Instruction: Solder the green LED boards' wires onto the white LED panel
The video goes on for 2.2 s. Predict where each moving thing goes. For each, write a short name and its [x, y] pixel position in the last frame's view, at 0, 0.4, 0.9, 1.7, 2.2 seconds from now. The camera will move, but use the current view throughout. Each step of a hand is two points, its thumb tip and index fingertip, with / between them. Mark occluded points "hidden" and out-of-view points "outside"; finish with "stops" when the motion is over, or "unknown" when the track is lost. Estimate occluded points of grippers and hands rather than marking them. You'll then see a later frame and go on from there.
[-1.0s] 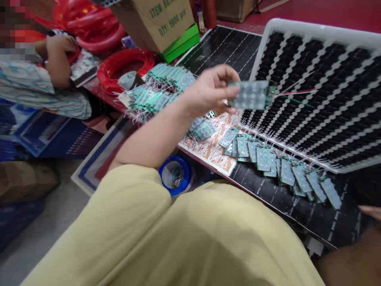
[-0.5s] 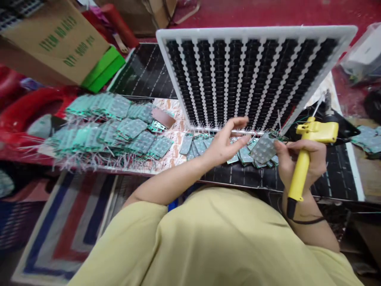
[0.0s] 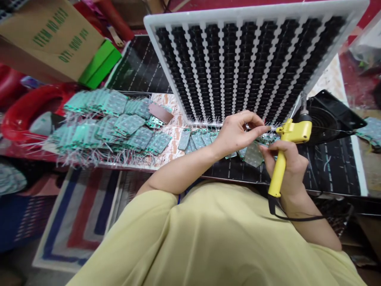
green LED board with wires: [255, 153] [256, 154] [252, 156] [209, 164] [228, 145]
yellow soldering gun: [289, 141] [292, 141] [286, 141] [297, 143] hidden
left hand: [278, 129]/[263, 131] [267, 132]/[262, 131] [258, 135]/[251, 139] [232, 146]/[229, 146] [227, 123]/[229, 126]
right hand: [260, 147]/[270, 149] [263, 147]/[272, 150] [259, 148]/[268, 150] [264, 160]/[272, 157] unknown

